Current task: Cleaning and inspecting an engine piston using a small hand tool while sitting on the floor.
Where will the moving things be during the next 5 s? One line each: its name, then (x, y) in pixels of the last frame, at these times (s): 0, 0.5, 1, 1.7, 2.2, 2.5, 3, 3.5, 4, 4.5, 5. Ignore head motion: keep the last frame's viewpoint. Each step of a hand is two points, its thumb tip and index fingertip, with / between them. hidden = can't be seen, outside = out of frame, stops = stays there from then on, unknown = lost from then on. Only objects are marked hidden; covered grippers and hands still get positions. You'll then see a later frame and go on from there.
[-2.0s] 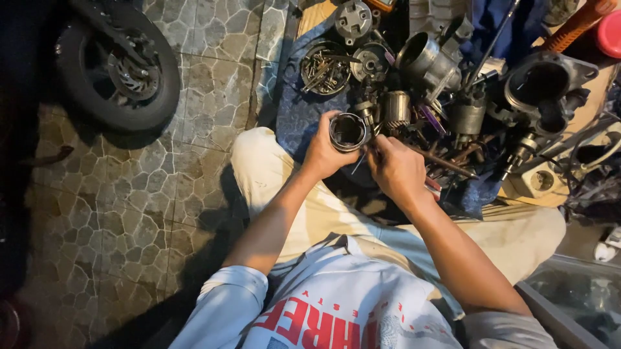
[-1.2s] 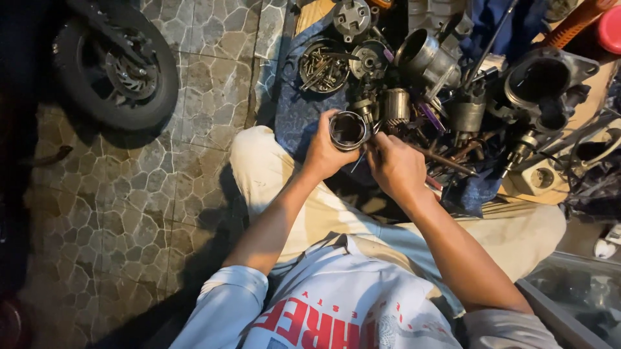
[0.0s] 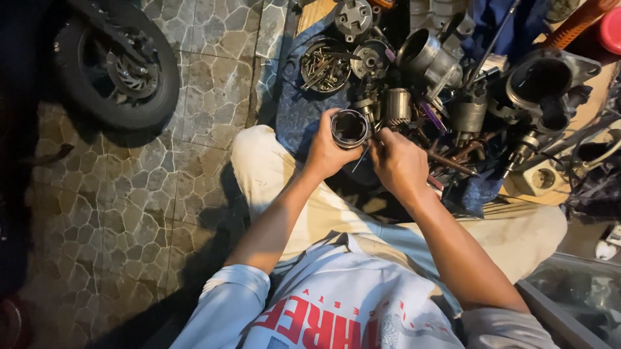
hollow cylindrical metal piston: (349, 129) (350, 129) (349, 129) (354, 126) (342, 135) (343, 140) (343, 137) (347, 140) (345, 145) stops
red-handled scraping knife: (428, 179) (431, 178) (431, 179) (408, 177) (397, 184) (391, 165) (400, 162) (425, 156) stops
left hand: (363, 148)/(342, 111) (361, 148)/(341, 112) (362, 149)/(342, 111) (368, 151)/(345, 109) (348, 159)/(333, 117) (330, 160)/(333, 119) (337, 160)/(339, 114) (339, 163)/(344, 118) (339, 164)/(343, 123) stops
right hand: (373, 146)/(382, 145) (374, 147)/(380, 144) (373, 148)/(378, 145) (400, 158)/(400, 146) (390, 165)/(387, 157) (376, 156)/(377, 151) (372, 152)/(372, 147) (365, 140)/(366, 136) (363, 133)/(369, 132) (360, 133)/(364, 132) (361, 141)/(365, 136)

